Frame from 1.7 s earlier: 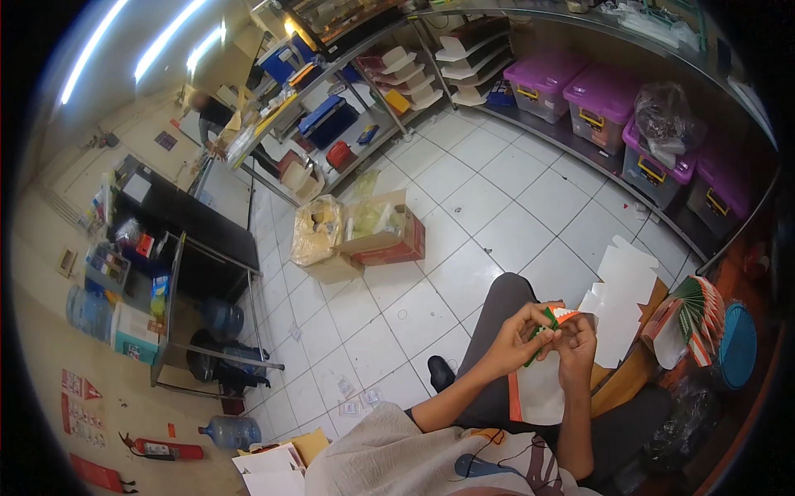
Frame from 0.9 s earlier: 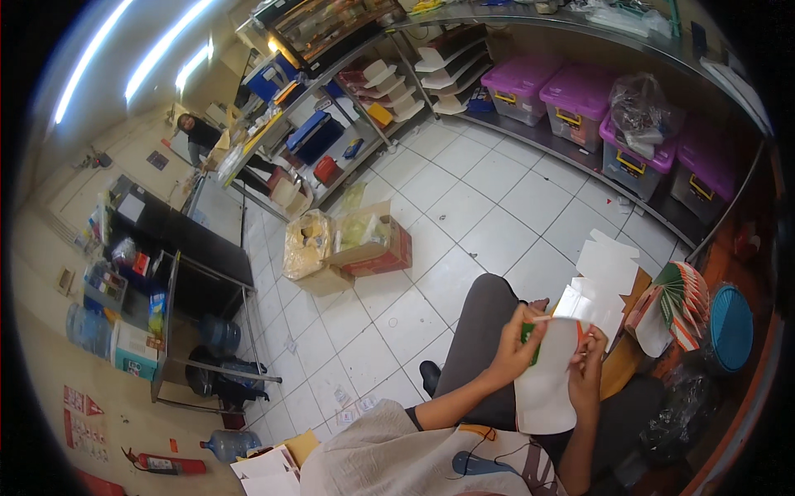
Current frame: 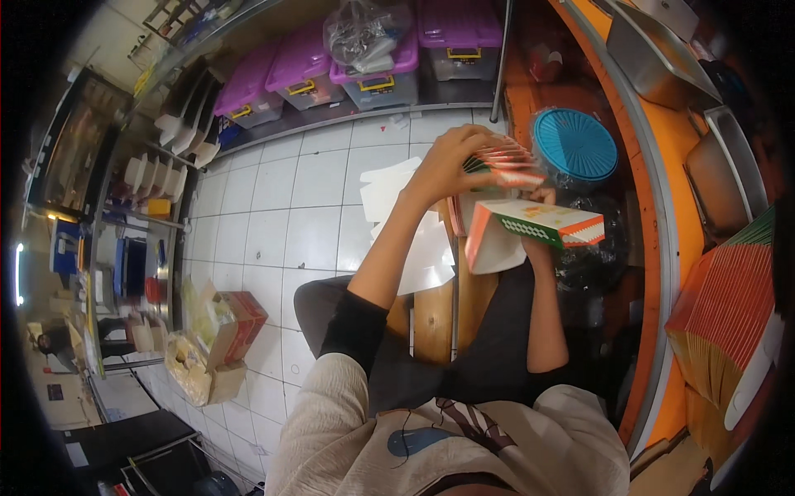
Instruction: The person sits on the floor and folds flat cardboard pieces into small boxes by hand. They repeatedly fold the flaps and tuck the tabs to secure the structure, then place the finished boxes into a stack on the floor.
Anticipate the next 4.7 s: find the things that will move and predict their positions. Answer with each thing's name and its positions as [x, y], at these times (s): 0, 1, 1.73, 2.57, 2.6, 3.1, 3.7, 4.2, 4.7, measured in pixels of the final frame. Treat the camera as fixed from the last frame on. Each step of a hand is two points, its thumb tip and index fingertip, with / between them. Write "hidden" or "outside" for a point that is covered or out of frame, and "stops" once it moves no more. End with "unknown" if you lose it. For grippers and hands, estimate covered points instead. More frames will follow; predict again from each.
orange, green and white cardboard box: [515, 231] [498, 216] hidden hidden hidden hidden hidden hidden hidden
orange, green and white cardboard box: [410, 229] [413, 225] [402, 247] [409, 253] [408, 254] [378, 257] [410, 258] [381, 254] [380, 214]
stack of nested folded boxes: [494, 174] [494, 189] [461, 216] stops
left hand: [496, 184]/[490, 145] [409, 262]/[377, 257] [384, 274]/[403, 265] [411, 274]/[399, 263] [411, 278]/[396, 267] [395, 297]/[402, 281] [388, 313]/[384, 287] [380, 317]/[371, 306] [359, 296]/[369, 288]
right hand: [513, 209]/[531, 204] [518, 211]/[532, 196] [411, 290]/[418, 271] [440, 268]/[442, 264] [444, 263]/[447, 260] [406, 296]/[403, 292] [404, 290]/[410, 289] [396, 266]/[398, 249] [394, 291]/[393, 273]

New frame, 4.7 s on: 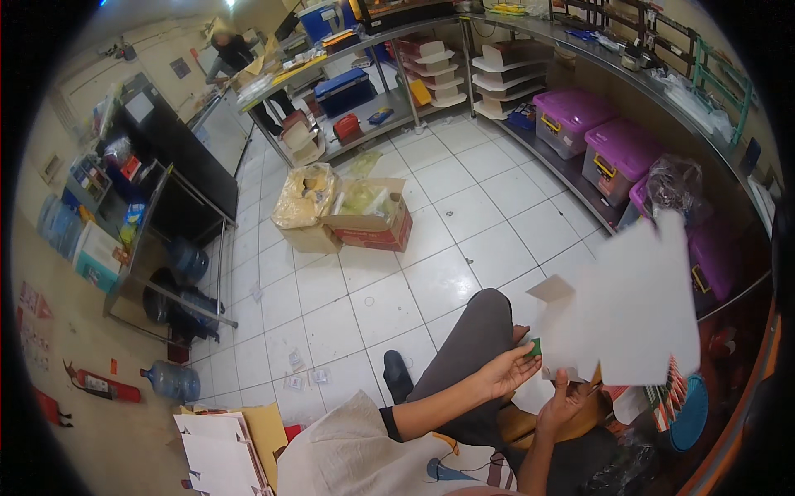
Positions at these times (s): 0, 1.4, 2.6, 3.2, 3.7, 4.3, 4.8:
orange, green and white cardboard box: [602, 322] [520, 314] [494, 311] [517, 303] [503, 351] [498, 345] [501, 336]
left hand: [529, 344]/[535, 347] [525, 361]/[528, 357] [525, 340]/[523, 323] [518, 345]/[518, 331] [524, 362]/[530, 336] [527, 365]/[528, 340] [529, 366]/[530, 353]
right hand: [561, 372]/[572, 362] [532, 356]/[537, 335] [529, 361]/[532, 355] [533, 368]/[542, 361] [552, 355]/[552, 363] [548, 354]/[542, 367] [541, 359]/[537, 368]

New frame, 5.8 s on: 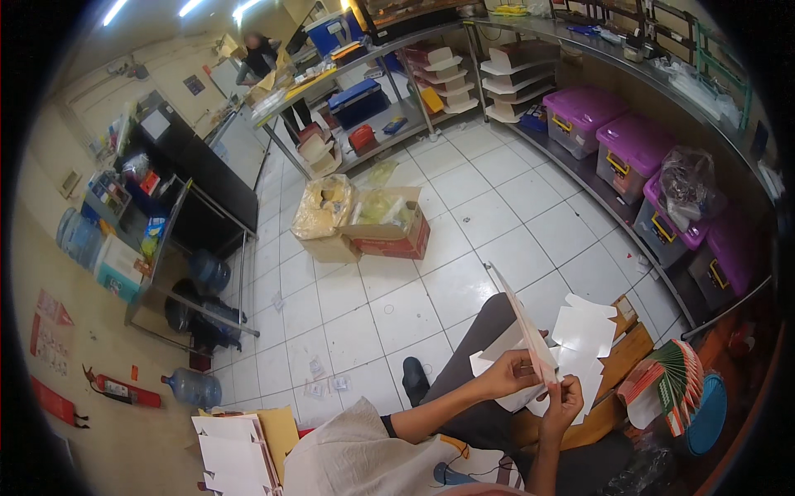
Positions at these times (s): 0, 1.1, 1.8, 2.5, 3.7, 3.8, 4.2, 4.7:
orange, green and white cardboard box: [519, 353] [534, 375] [569, 380] [551, 330] [482, 327] [491, 317] [540, 353] [540, 359]
left hand: [542, 380]/[548, 359] [513, 383]/[520, 365] [522, 371]/[526, 345] [498, 358]/[496, 355] [472, 352]/[467, 350] [465, 346]/[461, 335] [493, 357]/[502, 343] [499, 345]/[498, 345]
right hand: [553, 380]/[556, 389] [570, 359]/[571, 355] [549, 373]/[549, 370] [514, 357]/[514, 357] [475, 379]/[473, 363] [475, 368]/[479, 352] [525, 332]/[528, 332] [521, 343]/[524, 344]

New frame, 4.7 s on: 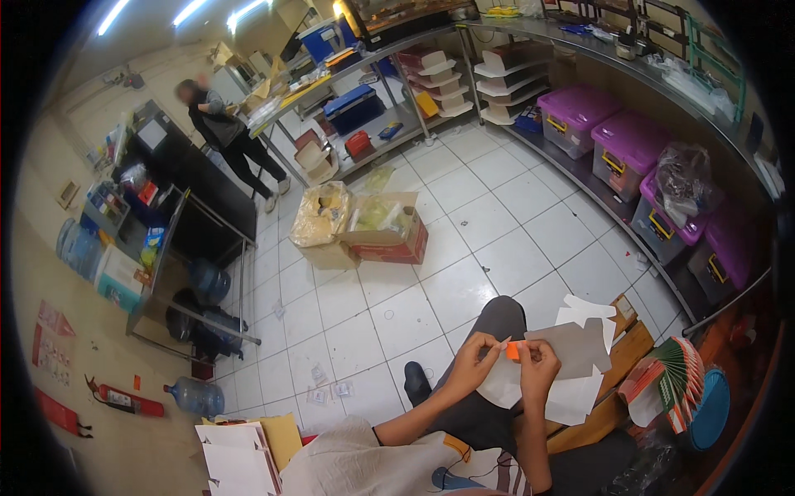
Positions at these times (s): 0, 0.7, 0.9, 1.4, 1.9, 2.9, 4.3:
orange, green and white cardboard box: [540, 360] [530, 364] [531, 366] [534, 365] [568, 383] [539, 373] [549, 382]
left hand: [499, 348]/[498, 347] [495, 356]/[501, 359] [494, 357]/[501, 360] [514, 365]/[512, 363] [524, 370]/[529, 360] [511, 364]/[523, 349] [516, 369]/[529, 353]
right hand: [521, 345]/[524, 346] [511, 356]/[506, 357] [510, 357]/[506, 357] [520, 361]/[523, 352] [534, 363]/[530, 348] [507, 362]/[513, 351] [600, 356]/[591, 353]

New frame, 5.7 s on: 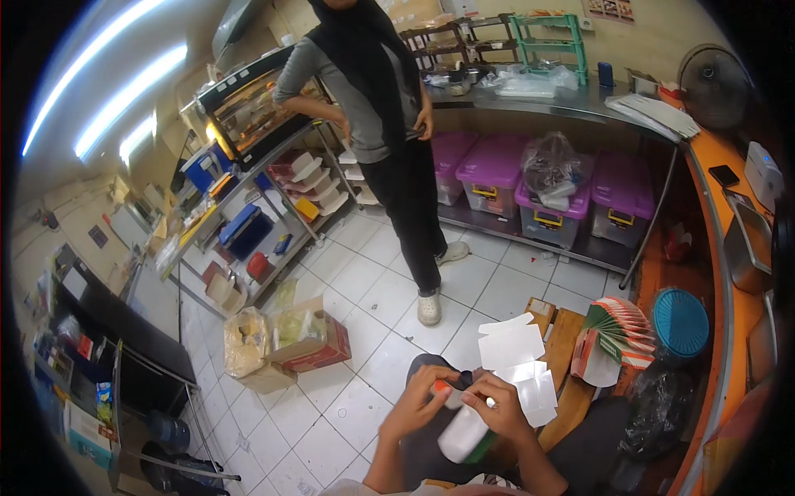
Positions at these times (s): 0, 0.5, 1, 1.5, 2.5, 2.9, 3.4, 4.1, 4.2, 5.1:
orange, green and white cardboard box: [462, 424] [471, 418] [460, 409] [452, 404] [462, 391] [461, 405] [469, 401] [467, 387] [473, 388] [457, 440]
left hand: [451, 390]/[454, 375] [451, 377]/[452, 365] [459, 393]/[463, 390] [470, 395]/[470, 392] [473, 405]/[472, 393] [472, 407]/[474, 400] [485, 408]/[486, 394] [490, 393]/[492, 375] [492, 394]/[497, 375] [469, 410]/[483, 399]
right hand: [464, 400]/[468, 397] [477, 389]/[485, 391] [477, 392]/[484, 399] [475, 395]/[483, 398] [478, 405]/[483, 408] [479, 411]/[488, 413] [487, 407]/[494, 409] [482, 392]/[503, 387] [490, 386]/[518, 369] [495, 408]/[492, 393]

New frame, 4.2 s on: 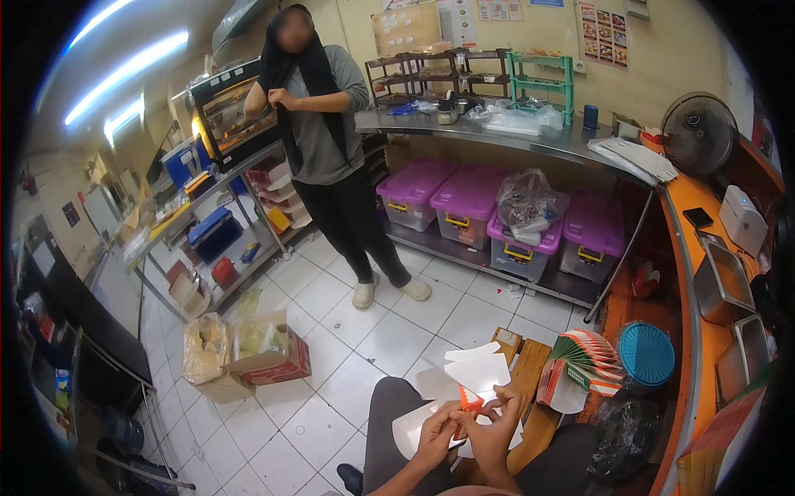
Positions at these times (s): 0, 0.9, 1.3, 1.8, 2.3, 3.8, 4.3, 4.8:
orange, green and white cardboard box: [441, 412] [424, 462] [419, 460] [425, 436] [442, 430] [444, 427] [456, 423] [458, 424]
left hand: [460, 418]/[465, 400] [436, 434]/[449, 424] [427, 417]/[432, 422] [417, 397]/[418, 399] [429, 400]/[425, 401] [426, 406]/[429, 407] [432, 405]/[435, 407] [441, 407]/[439, 411]
right hand: [459, 410]/[487, 395] [463, 432]/[460, 418] [461, 432]/[452, 423] [449, 387]/[449, 379] [445, 401]/[444, 398] [444, 405]/[446, 404] stops

